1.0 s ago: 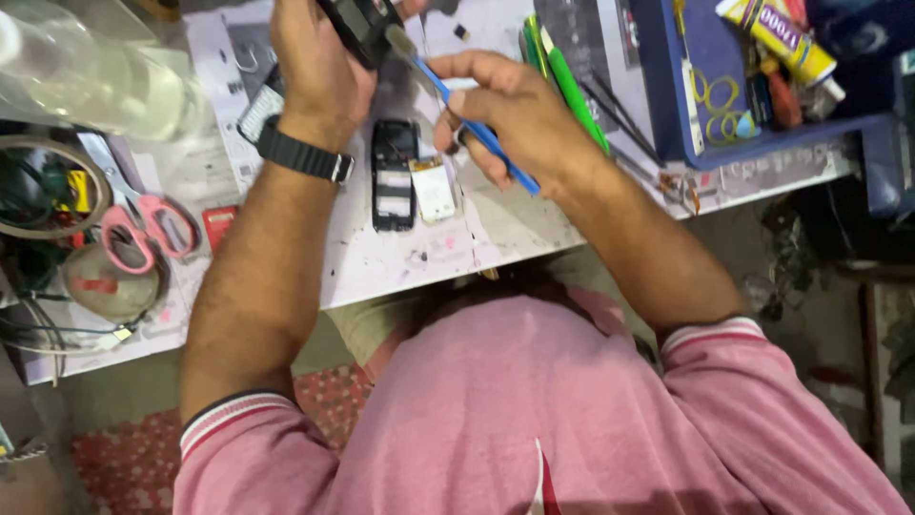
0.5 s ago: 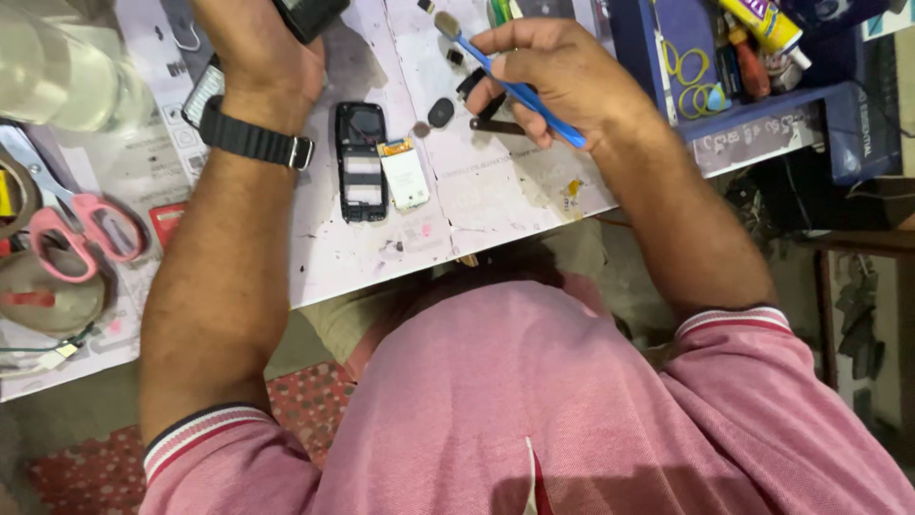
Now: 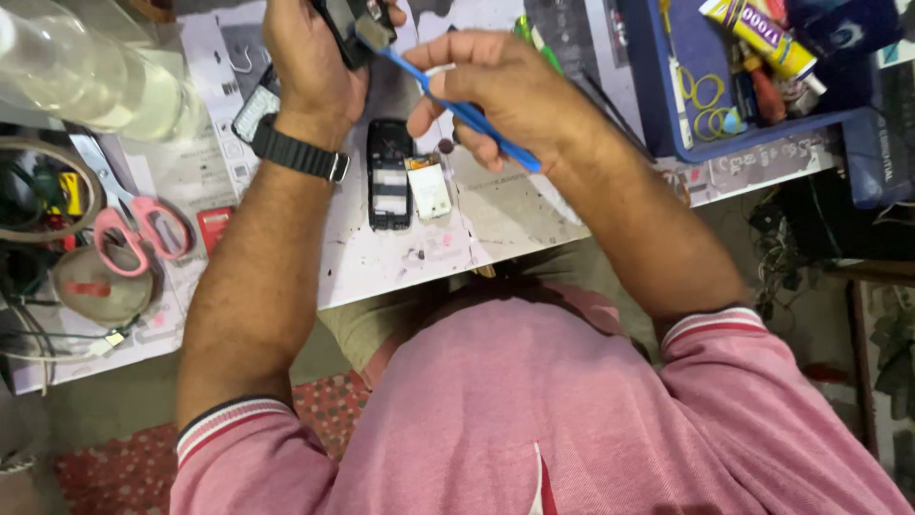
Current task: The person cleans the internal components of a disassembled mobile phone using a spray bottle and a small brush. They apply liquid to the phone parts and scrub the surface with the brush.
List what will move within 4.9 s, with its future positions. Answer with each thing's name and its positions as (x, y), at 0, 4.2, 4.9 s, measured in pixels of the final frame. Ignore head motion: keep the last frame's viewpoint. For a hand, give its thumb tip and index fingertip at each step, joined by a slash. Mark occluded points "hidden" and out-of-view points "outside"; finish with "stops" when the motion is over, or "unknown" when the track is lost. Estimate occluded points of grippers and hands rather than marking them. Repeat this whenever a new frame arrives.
black mobile phone body: (352, 21) (360, 18) outside
blue toothbrush: (450, 102) (387, 59) (388, 57)
right hand: (441, 81)/(404, 64) (426, 97)/(400, 42) (437, 91)/(404, 36)

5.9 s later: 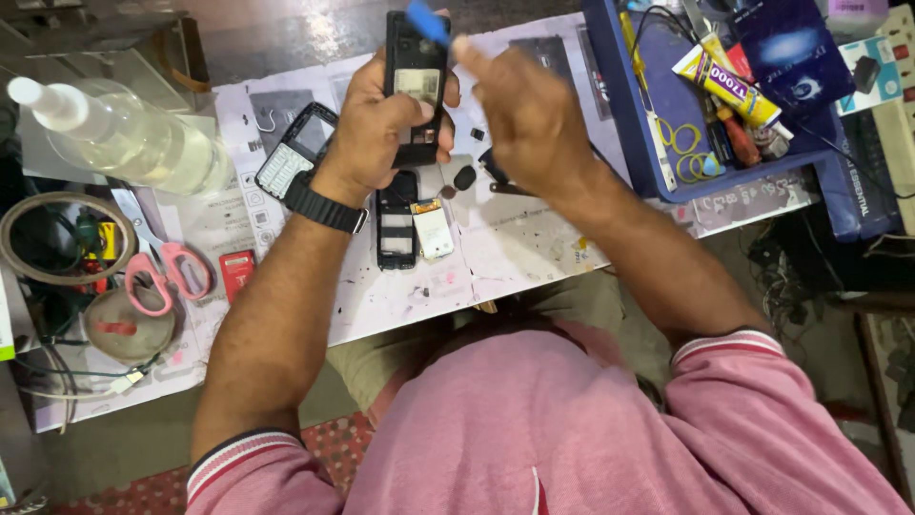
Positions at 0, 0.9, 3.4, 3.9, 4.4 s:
black mobile phone body: (416, 86) (415, 88) hidden hidden (379, 115)
blue toothbrush: (449, 42) (436, 61) (428, 120) (424, 130) (420, 137)
right hand: (483, 84)/(461, 44) (487, 86)/(455, 55) (471, 165)/(435, 136) (463, 169)/(432, 133) (461, 164)/(436, 132)

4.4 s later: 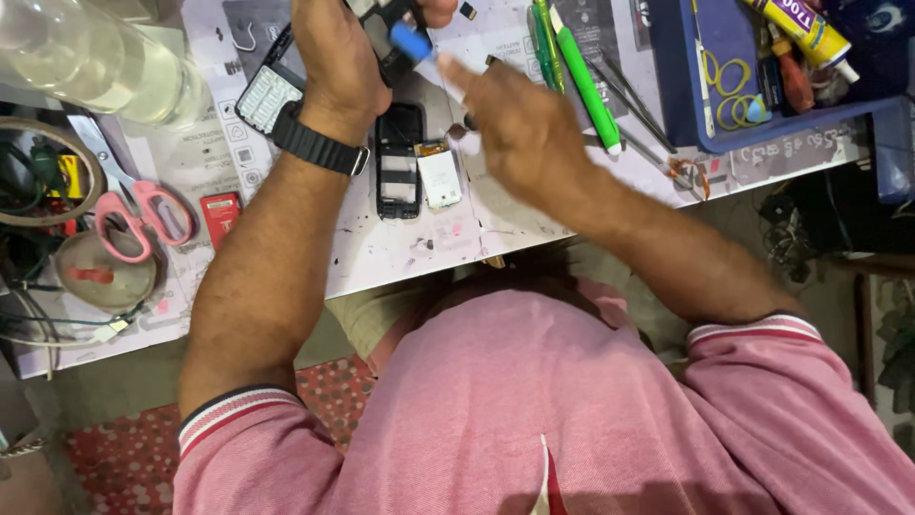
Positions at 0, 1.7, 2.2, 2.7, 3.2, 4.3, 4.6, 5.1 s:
black mobile phone body: (385, 26) (388, 14) (390, 17) (392, 20) (385, 8) outside outside outside
blue toothbrush: (433, 57) (421, 60) (443, 42) (426, 61) (437, 41) (440, 30) (442, 27) (451, 20)
right hand: (480, 94)/(453, 51) (472, 97)/(441, 49) (478, 92)/(447, 45) (479, 100)/(447, 57) (477, 91)/(445, 43) (479, 81)/(457, 21) (481, 85)/(451, 38) (486, 77)/(456, 29)

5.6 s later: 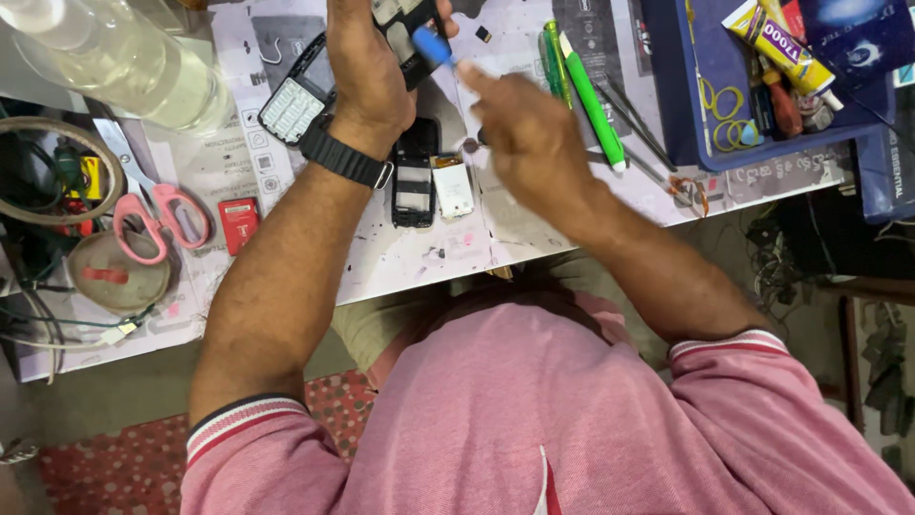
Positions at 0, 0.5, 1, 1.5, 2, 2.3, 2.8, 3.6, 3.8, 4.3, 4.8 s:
black mobile phone body: (405, 26) (410, 17) outside outside (410, 25) (410, 32) (402, 34) (400, 42) (396, 21) (394, 20) (406, 27)
blue toothbrush: (453, 61) (447, 66) (444, 53) (442, 51) (554, 63) (484, 76) (443, 50) (450, 53) (441, 56) (450, 47) (448, 73)
right hand: (482, 102)/(469, 61) (482, 108)/(463, 62) (471, 105)/(453, 58) (485, 92)/(458, 40) (540, 81)/(536, 34) (480, 103)/(476, 48) (469, 104)/(453, 57) (469, 109)/(451, 65) (459, 112)/(444, 69) (483, 106)/(455, 58) (490, 115)/(459, 69)

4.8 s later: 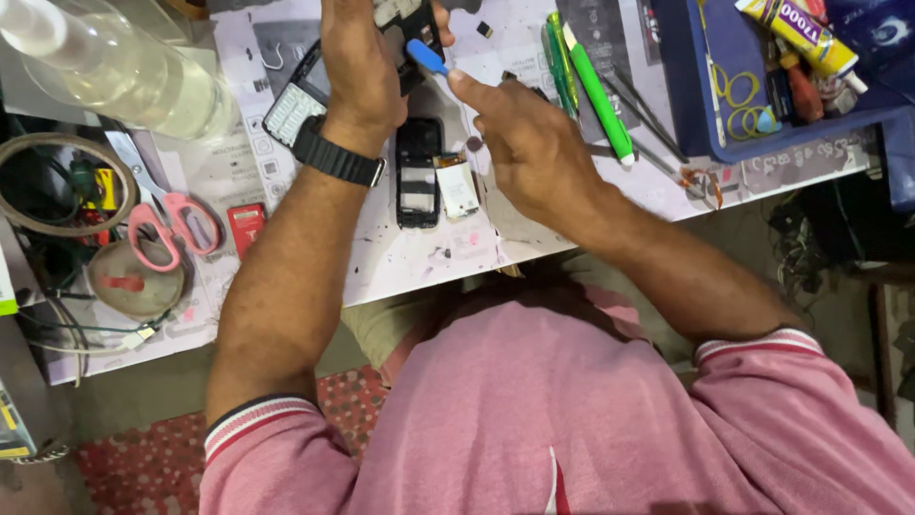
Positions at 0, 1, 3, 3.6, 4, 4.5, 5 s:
black mobile phone body: (405, 29) (405, 38) hidden (503, 49) (443, 16) (444, 44) (444, 47)
blue toothbrush: (448, 73) (447, 63) (532, 49) (553, 38) (571, 28) (506, 65) (499, 74)
right hand: (492, 114)/(458, 69) (479, 102)/(456, 57) (499, 73)/(509, 48) unknown

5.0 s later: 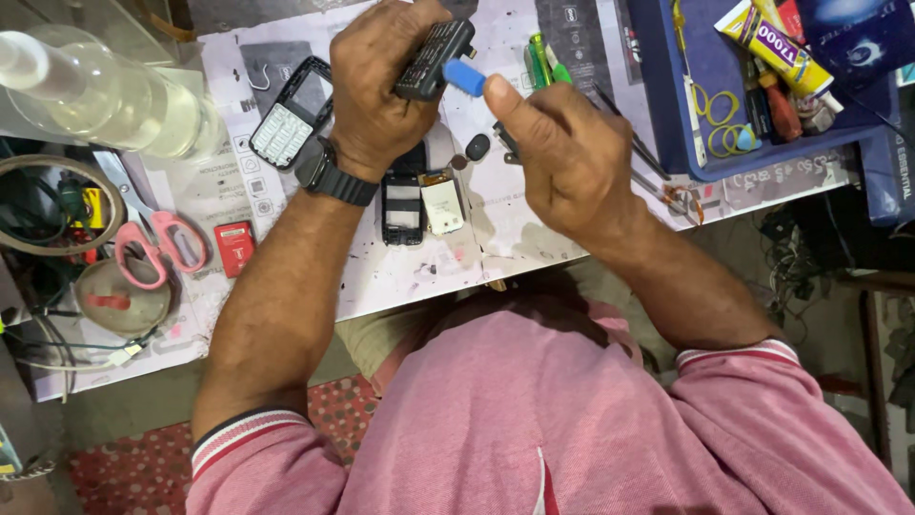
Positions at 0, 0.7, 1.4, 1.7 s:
blue toothbrush: (486, 89) (522, 77) (496, 100) (492, 99)
left hand: (441, 44)/(445, 16) (447, 49)/(450, 26) (450, 52)/(456, 29) (457, 48)/(458, 29)
right hand: (527, 109)/(499, 71) (545, 107)/(540, 70) (530, 121)/(510, 88) (523, 126)/(503, 94)

